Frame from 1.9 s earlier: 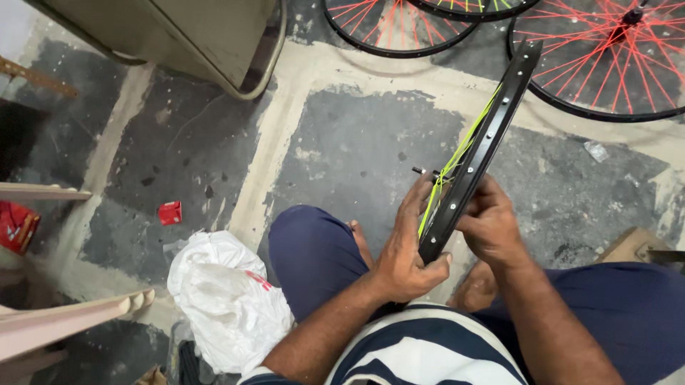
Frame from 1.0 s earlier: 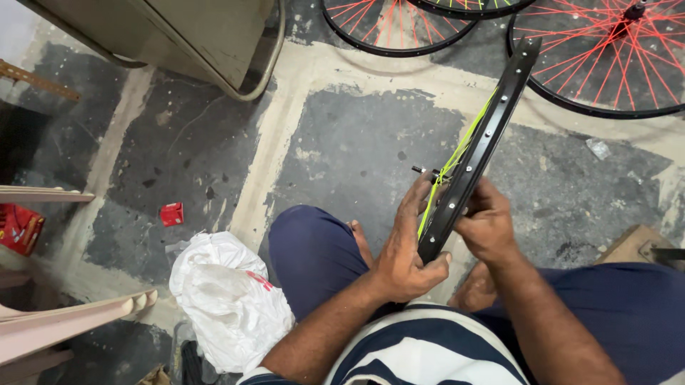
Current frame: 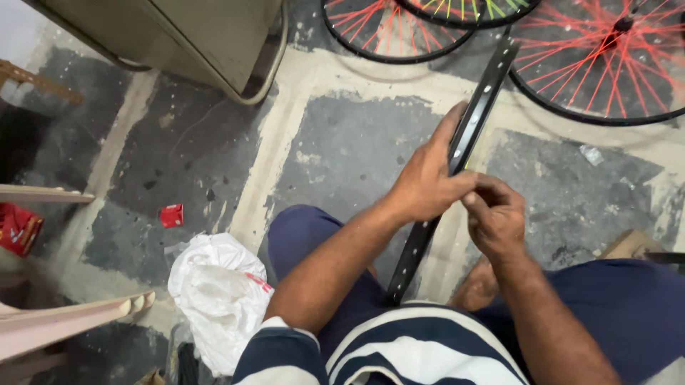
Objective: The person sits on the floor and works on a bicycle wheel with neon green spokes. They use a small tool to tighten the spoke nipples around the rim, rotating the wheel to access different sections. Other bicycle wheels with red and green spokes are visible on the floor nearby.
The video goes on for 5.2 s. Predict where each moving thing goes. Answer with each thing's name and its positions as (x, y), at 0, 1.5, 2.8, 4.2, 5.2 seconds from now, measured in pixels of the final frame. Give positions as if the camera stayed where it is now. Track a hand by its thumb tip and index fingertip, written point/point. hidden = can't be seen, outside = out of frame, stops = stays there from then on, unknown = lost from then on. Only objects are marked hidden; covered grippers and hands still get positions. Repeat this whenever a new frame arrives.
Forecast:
left hand: (475, 184)/(456, 109) (435, 255)/(407, 182) (438, 255)/(410, 183) (435, 251)/(421, 183) (436, 256)/(409, 184)
right hand: (471, 199)/(472, 185) (448, 221)/(449, 194) (443, 225)/(443, 195) (459, 200)/(449, 197) (442, 221)/(443, 198)

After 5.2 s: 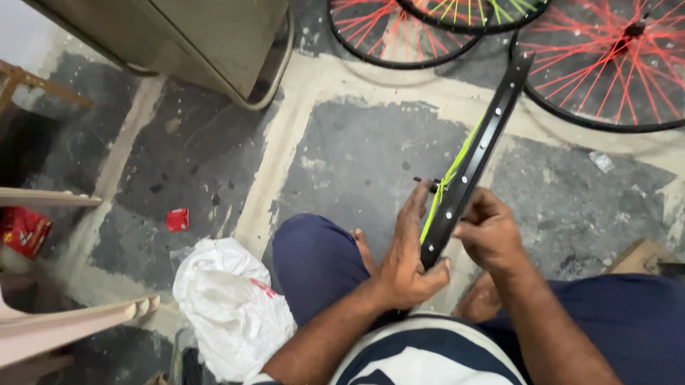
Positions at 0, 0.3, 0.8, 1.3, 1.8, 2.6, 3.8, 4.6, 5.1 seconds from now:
left hand: (443, 263)/(417, 189) (445, 264)/(417, 190) (446, 263)/(418, 189) (443, 262)/(417, 189) (445, 264)/(419, 189) (442, 266)/(440, 195) (440, 269)/(418, 196) (440, 267)/(419, 195) (477, 227)/(450, 144)
right hand: (450, 226)/(451, 203) (454, 232)/(456, 209) (443, 228)/(445, 201) (459, 228)/(459, 205) (473, 224)/(467, 210) (475, 223)/(476, 206) (448, 221)/(454, 198) (453, 224)/(457, 192) (479, 227)/(479, 216)

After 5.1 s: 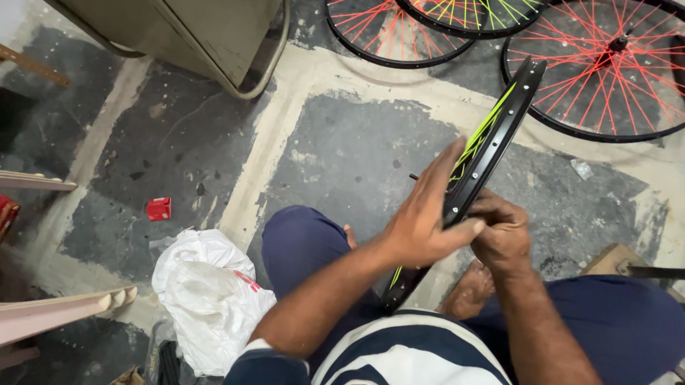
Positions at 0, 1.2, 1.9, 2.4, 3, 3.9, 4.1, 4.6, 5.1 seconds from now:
left hand: (475, 225)/(453, 141) (441, 253)/(424, 179) (441, 255)/(427, 181) (446, 257)/(430, 182) (444, 254)/(429, 179) (441, 256)/(428, 181) (442, 257)/(428, 183) stops
right hand: (473, 226)/(473, 215) (449, 222)/(453, 195) (448, 223)/(451, 196) (455, 219)/(460, 199) (453, 223)/(455, 198) (471, 215)/(461, 198) (474, 215)/(461, 204) (467, 213)/(463, 201) (472, 221)/(465, 201)

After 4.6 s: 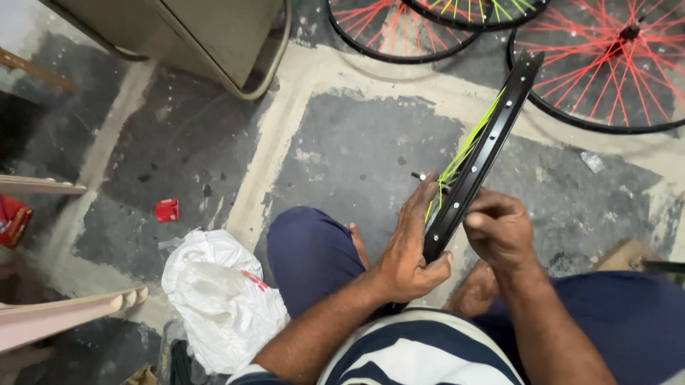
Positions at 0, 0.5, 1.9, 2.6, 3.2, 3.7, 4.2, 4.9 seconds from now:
left hand: (446, 259)/(428, 184) (449, 260)/(429, 185) (441, 258)/(421, 184) (459, 232)/(433, 152) (443, 257)/(438, 186) (445, 260)/(432, 187) (441, 259)/(419, 183) (445, 259)/(418, 185)
right hand: (470, 214)/(466, 201) (475, 222)/(468, 201) (450, 220)/(440, 192) (474, 198)/(465, 189) (464, 206)/(460, 199) (440, 215)/(446, 191) (450, 224)/(452, 195) (450, 225)/(454, 193)

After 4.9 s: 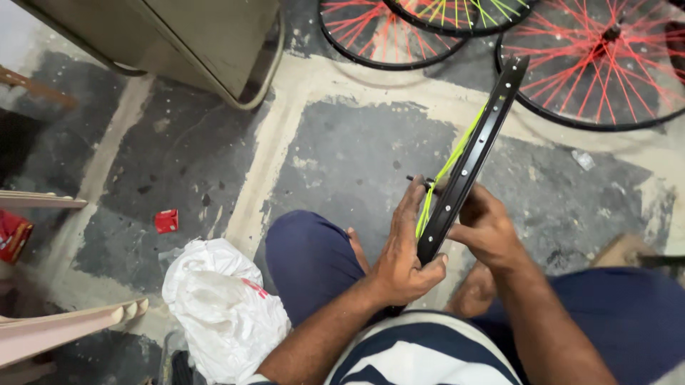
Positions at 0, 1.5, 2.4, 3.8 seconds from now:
black bicycle wheel with neon green spokes: (462, 174) (475, 177) (477, 178) (488, 177)
left hand: (441, 259)/(414, 186) (447, 269)/(425, 195) (446, 270)/(426, 195) (461, 261)/(443, 181)
right hand: (446, 226)/(449, 195) (477, 226)/(468, 214) (473, 225)/(462, 209) (481, 236)/(473, 218)

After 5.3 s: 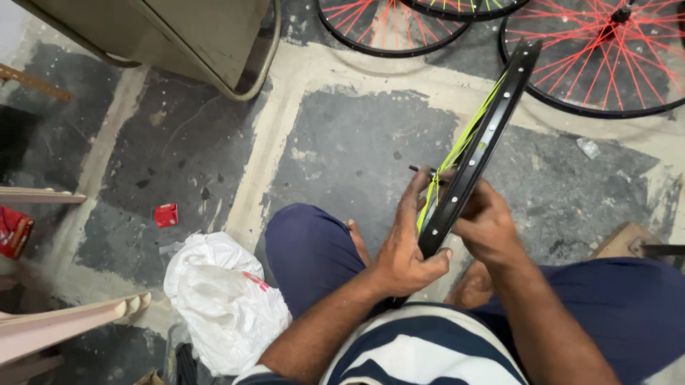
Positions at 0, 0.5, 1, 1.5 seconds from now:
right hand: (448, 219)/(451, 190) (453, 215)/(456, 192) (450, 216)/(451, 191) (462, 215)/(460, 190)

